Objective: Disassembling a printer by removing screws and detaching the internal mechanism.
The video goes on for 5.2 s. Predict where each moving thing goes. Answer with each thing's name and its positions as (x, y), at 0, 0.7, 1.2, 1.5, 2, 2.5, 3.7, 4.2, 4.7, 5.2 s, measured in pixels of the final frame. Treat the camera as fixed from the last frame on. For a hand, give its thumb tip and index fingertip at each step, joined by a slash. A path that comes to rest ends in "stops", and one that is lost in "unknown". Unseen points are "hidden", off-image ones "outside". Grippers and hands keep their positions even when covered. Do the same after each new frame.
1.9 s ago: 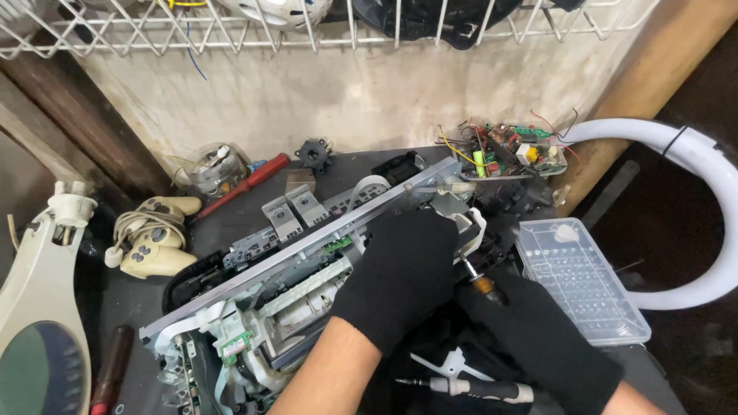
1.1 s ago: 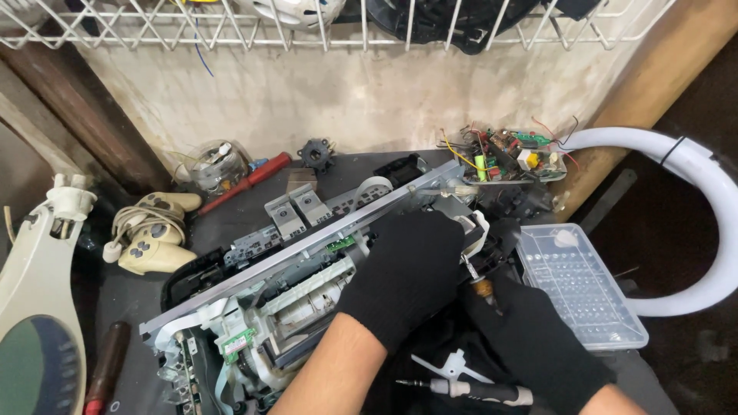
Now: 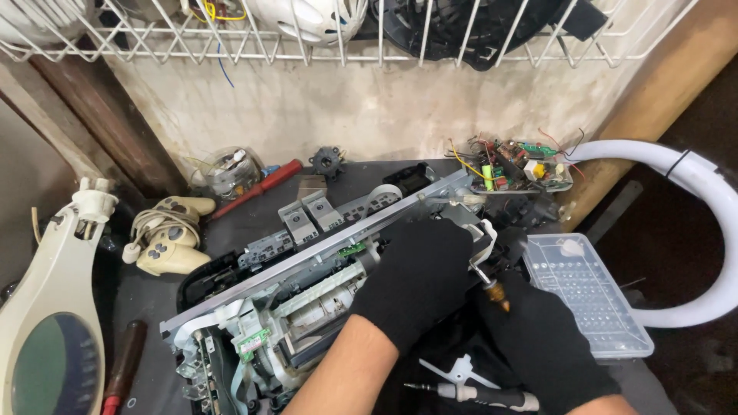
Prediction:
amber-handled screwdriver: (494, 292) (491, 294) (494, 298) (478, 315) (477, 324) (477, 324) (477, 324) (473, 318) (491, 312) (487, 299)
left hand: (466, 267)/(460, 263) (459, 266)/(457, 260) (454, 269)/(458, 262) (458, 264)/(452, 261) (437, 283)/(450, 259) (443, 279)/(455, 255) (459, 280)/(451, 243) (449, 288)/(438, 253) (448, 284)/(438, 263) (449, 283)/(456, 262)
right hand: (480, 299)/(491, 280) (477, 302)/(476, 289) (480, 307)/(488, 292) (469, 330)/(477, 293) (474, 267)/(475, 277) (470, 266)/(465, 282) (475, 262)/(473, 265) (476, 328)/(498, 306) (490, 335)/(490, 327) (489, 314)/(481, 283)

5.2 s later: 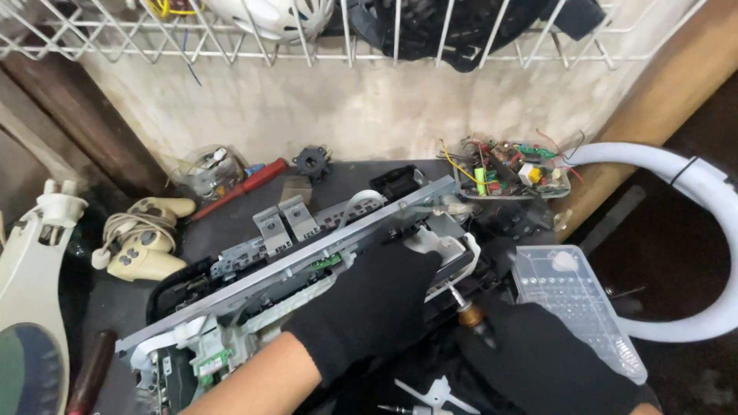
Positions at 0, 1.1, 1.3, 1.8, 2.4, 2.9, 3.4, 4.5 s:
amber-handled screwdriver: (469, 315) (472, 312) (470, 310) (475, 307) (474, 306) (475, 304) stops
left hand: (423, 303)/(433, 280) (421, 301)/(429, 286) (428, 300)/(428, 285) (414, 301)/(423, 286) (413, 303)/(425, 284) (409, 299)/(436, 276) (408, 307)/(425, 285) (452, 294)/(453, 263)
right hand: (466, 337)/(461, 300) (463, 328)/(458, 310) (454, 325)/(454, 314) (465, 329)/(460, 291) (465, 326)/(455, 294) (463, 321)/(461, 302) (462, 317)/(470, 289) (448, 314)/(447, 282)

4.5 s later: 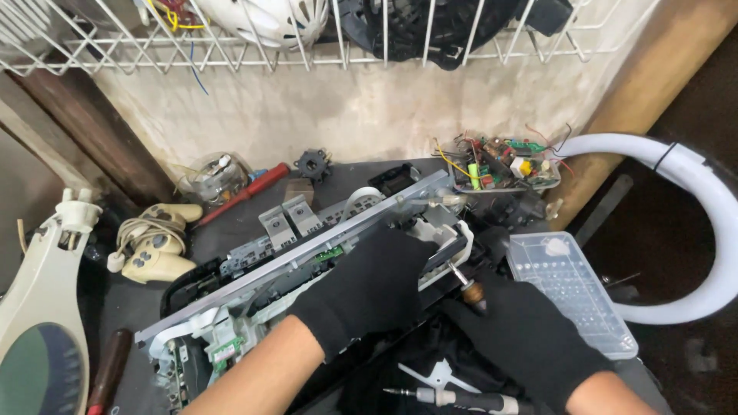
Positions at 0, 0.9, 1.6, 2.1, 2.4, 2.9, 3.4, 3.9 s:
left hand: (448, 281)/(448, 254) (418, 280)/(435, 281) (425, 244)/(412, 257) (436, 230)/(419, 263) (448, 273)/(459, 243) (451, 295)/(432, 266) (456, 289)/(435, 263) (412, 296)/(429, 261)
right hand: (445, 303)/(444, 274) (459, 305)/(459, 299) (462, 308)/(477, 312) (462, 310)/(464, 303) (465, 306)/(472, 317) (463, 308)/(475, 308) (462, 308)/(466, 298) (463, 310)/(472, 303)

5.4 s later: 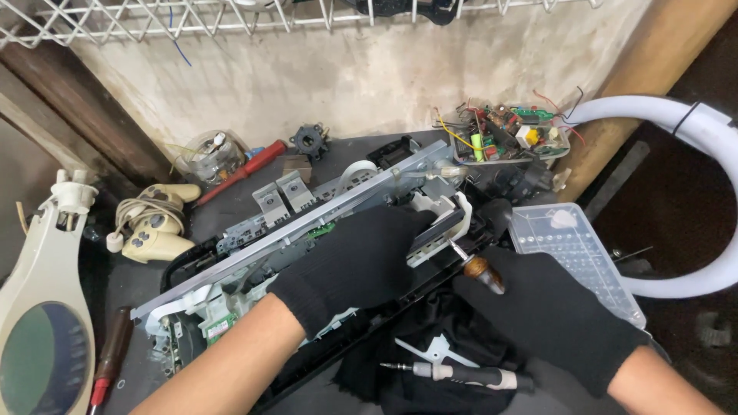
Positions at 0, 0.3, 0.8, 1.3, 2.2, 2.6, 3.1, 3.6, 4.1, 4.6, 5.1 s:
amber-handled screwdriver: (475, 266) (474, 267) (473, 265) (475, 266) (465, 269) (466, 265) (468, 265) (466, 261) (467, 264) (466, 263) (454, 269)
left hand: (406, 268)/(437, 229) (407, 266)/(445, 232) (420, 264)/(430, 236) (440, 261)/(443, 238) (420, 271)/(431, 238) (414, 264)/(439, 231) (422, 262)/(433, 232) (399, 265)/(425, 239) (410, 260)/(437, 228) (410, 263)/(421, 242) (424, 267)/(432, 229)
right hand: (461, 281)/(473, 281) (461, 282)/(472, 282) (462, 280)/(472, 276) (462, 280)/(473, 280) (447, 281)/(456, 274) (449, 276)/(470, 267) (447, 276)/(453, 267) (455, 276)/(468, 280) (448, 279)/(467, 274) (448, 271)/(452, 244) (432, 296)/(450, 308)

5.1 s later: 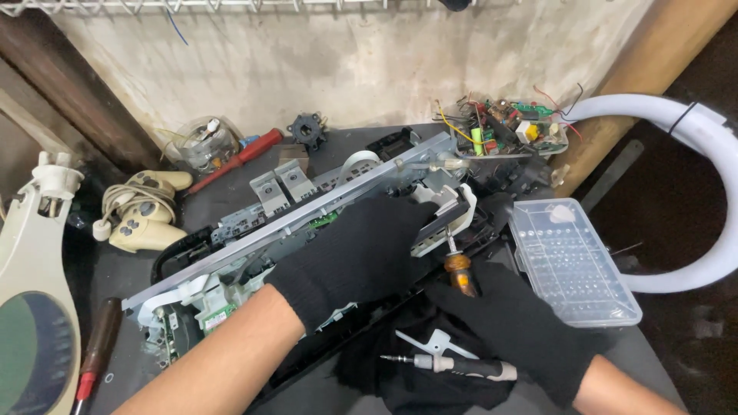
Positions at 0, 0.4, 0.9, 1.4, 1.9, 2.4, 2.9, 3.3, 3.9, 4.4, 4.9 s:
amber-handled screwdriver: (457, 263) (467, 253) (461, 267) (464, 263) stops
left hand: (428, 260)/(436, 222) (438, 257)/(443, 217) (449, 249)/(464, 213) (450, 229)/(454, 221) (450, 229)/(452, 227) (446, 236)/(443, 242) (445, 245)/(451, 234) (425, 246)/(433, 241) (417, 253)/(424, 233) (414, 249)/(425, 228) (415, 255)/(428, 225)
right hand: (435, 290)/(452, 302) (442, 268)/(445, 279) (439, 276)/(443, 277) (446, 275)/(447, 283) (445, 272)/(447, 284) (448, 272)/(448, 284) (446, 272)/(456, 297) (452, 269)/(461, 277) (445, 274)/(452, 250) (464, 270)/(463, 246) (448, 274)/(455, 240)

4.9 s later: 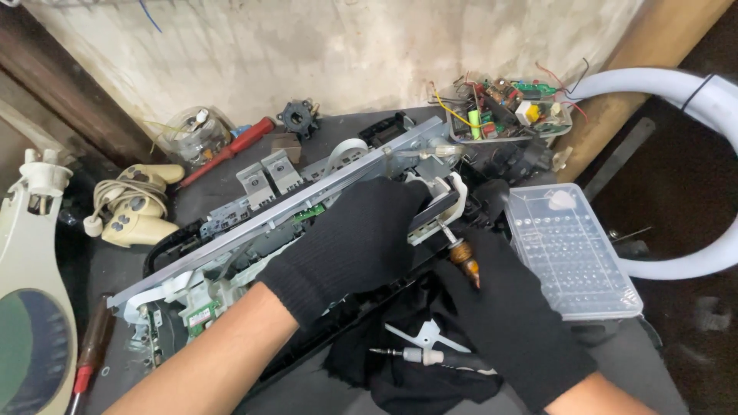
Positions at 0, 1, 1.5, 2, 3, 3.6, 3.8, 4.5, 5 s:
amber-handled screwdriver: (460, 251) (464, 260) (472, 255) (472, 253) (471, 247) (481, 246) (471, 247) (468, 260) (470, 251)
left hand: (404, 248)/(417, 216) (371, 248)/(371, 243) (416, 258)/(423, 215) (379, 261)/(414, 222) (407, 186)/(419, 197) (401, 226)/(437, 232) (403, 262)/(429, 194) (404, 248)/(422, 216) (394, 243)/(410, 226)
right hand: (438, 266)/(447, 230) (461, 270)/(463, 252) (467, 267)/(466, 248) (468, 264)/(466, 235) (433, 261)/(434, 222) (439, 275)/(432, 244) (444, 272)/(437, 245) (465, 272)/(460, 249) (466, 261)/(471, 236)

